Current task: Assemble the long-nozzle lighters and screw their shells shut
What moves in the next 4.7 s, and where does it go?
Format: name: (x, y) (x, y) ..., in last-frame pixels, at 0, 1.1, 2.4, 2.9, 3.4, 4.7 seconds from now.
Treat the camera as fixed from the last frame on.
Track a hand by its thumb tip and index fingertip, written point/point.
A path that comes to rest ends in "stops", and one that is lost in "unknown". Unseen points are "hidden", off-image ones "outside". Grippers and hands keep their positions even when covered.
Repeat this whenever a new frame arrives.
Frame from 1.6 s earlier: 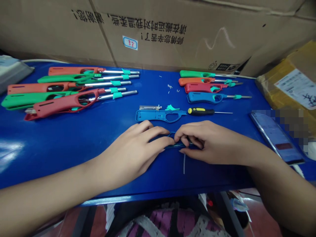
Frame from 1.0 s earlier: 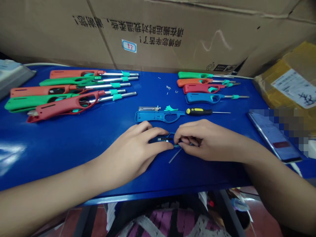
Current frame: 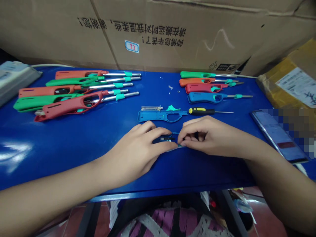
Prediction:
open blue lighter body with metal nozzle: (172, 140) (172, 141) (177, 145) (175, 143) stops
teal plastic trigger: (173, 108) (173, 108) (173, 108) (175, 109) (176, 135) (173, 137)
left hand: (161, 148)/(177, 146) (159, 150)/(179, 148) (167, 150)/(176, 143) (164, 150)/(170, 140) (164, 147)/(167, 140) (165, 146)/(168, 137)
right hand: (186, 142)/(180, 147) (186, 142)/(182, 147) (183, 112)/(177, 107) (184, 114)/(185, 115) (188, 136)/(189, 140) (184, 139)/(184, 144)

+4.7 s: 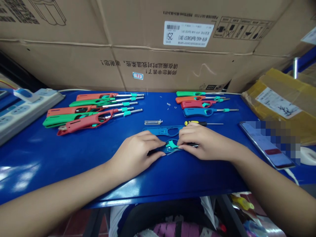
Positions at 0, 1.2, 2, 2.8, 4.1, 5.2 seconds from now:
left hand: (165, 153)/(167, 145) (166, 154)/(169, 144) (166, 153)/(169, 144) (165, 153)/(171, 142) (163, 151)/(170, 138) (166, 146)/(170, 138)
right hand: (181, 146)/(181, 151) (180, 144)/(181, 149) (181, 144)/(184, 149) (183, 147)/(185, 152) (180, 145)/(177, 146) (174, 148)/(171, 140)

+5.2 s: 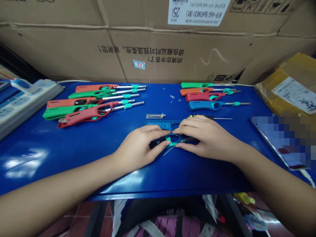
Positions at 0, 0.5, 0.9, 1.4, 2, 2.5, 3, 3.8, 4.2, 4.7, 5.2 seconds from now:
open blue lighter body with metal nozzle: (174, 140) (173, 144) (169, 147) (171, 143) stops
clear gas tank: (156, 116) (156, 116) (155, 117) (150, 117) (159, 135) (160, 135) (159, 135) (157, 134) (158, 135) (158, 138) (159, 138)
left hand: (169, 143)/(173, 134) (166, 136)/(169, 128) (152, 121)/(157, 116) (153, 120)/(155, 117) (170, 139)/(168, 138) (170, 139)/(173, 139) (169, 139)/(172, 140) (168, 137)/(169, 139) (168, 138)/(169, 140) (169, 141)/(171, 143) (170, 143)/(171, 145)
right hand: (177, 145)/(174, 136) (178, 149)/(175, 143) (177, 149)/(176, 146) (180, 147)/(177, 144) (176, 145)/(178, 144) (176, 138)/(178, 141) (176, 137)/(175, 139) (176, 139)/(176, 143) (176, 140)/(176, 145) stops

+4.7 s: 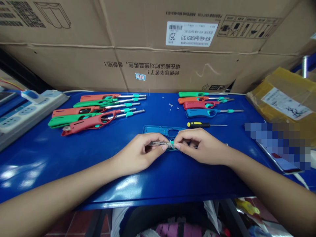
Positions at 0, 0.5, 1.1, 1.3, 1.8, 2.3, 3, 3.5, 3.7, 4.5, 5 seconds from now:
clear gas tank: (159, 144) (159, 144) (159, 143) (159, 143) (159, 142) (160, 145) (160, 142) (157, 146) (155, 148) stops
left hand: (169, 147)/(171, 148) (169, 148)/(170, 150) (169, 146)/(168, 149) (170, 148)/(169, 150) (170, 146)/(169, 148) (171, 150)/(171, 151) (164, 145)/(168, 141) (155, 150)/(164, 147) (153, 153)/(164, 147) (151, 150)/(153, 146) (150, 150)/(152, 148)
right hand: (176, 146)/(176, 150) (175, 146)/(175, 151) (175, 145)/(174, 148) (175, 146)/(173, 150) (178, 145)/(174, 149) (177, 148)/(173, 152) (180, 145)/(176, 146) (174, 149)/(174, 150) (173, 147)/(172, 149) (177, 160)/(165, 149) (176, 159)/(163, 147)

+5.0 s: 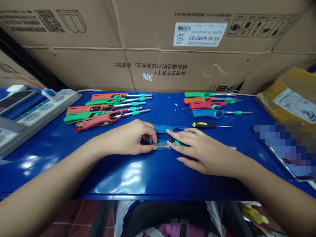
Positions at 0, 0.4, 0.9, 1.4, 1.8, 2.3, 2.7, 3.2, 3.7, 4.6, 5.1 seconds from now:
open blue lighter body with metal nozzle: (175, 144) (175, 144) (175, 141) (174, 140) (181, 139) (182, 138) (181, 139) (180, 141) (181, 140) (182, 137) (182, 137)
left hand: (155, 147)/(157, 146) (164, 149)/(164, 145) (163, 145)/(162, 145) (163, 140)/(166, 135) (164, 146)/(175, 139) (162, 142)/(172, 139) (161, 143)/(172, 138) (163, 145)/(173, 141) (163, 146)/(174, 141) (164, 145)/(175, 141) (165, 143)/(175, 142)
right hand: (180, 158)/(168, 146) (183, 153)/(170, 146) (180, 155)/(168, 142) (181, 150)/(167, 141) (195, 134)/(192, 134) (199, 141)/(193, 142) (198, 141)/(195, 146) (203, 142)/(202, 149) (198, 141)/(200, 149) (197, 139)/(196, 144) (198, 139)/(197, 144)

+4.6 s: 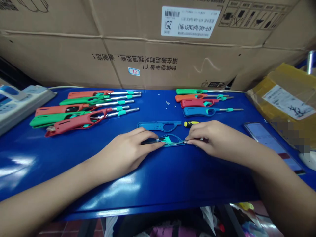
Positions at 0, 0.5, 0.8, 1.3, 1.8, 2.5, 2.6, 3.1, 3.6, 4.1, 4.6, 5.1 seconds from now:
left hand: (152, 149)/(166, 144) (154, 147)/(166, 145) (154, 147)/(167, 144) (154, 148)/(167, 144) (153, 148)/(168, 146) (151, 149)/(168, 145) (151, 149)/(168, 144) (148, 145)/(147, 143) (146, 145)/(143, 143) (142, 142)/(144, 142) (148, 145)/(156, 142) (147, 146)/(163, 140)
right hand: (189, 140)/(188, 146) (190, 140)/(189, 146) (193, 140)/(193, 148) (179, 144)/(175, 143) (174, 145)/(172, 145) (178, 142)/(176, 144) (179, 141)/(176, 143) (184, 140)/(188, 141) (184, 141)/(189, 144) (185, 141)/(189, 144) (186, 135)/(186, 138) (183, 142)/(185, 141)

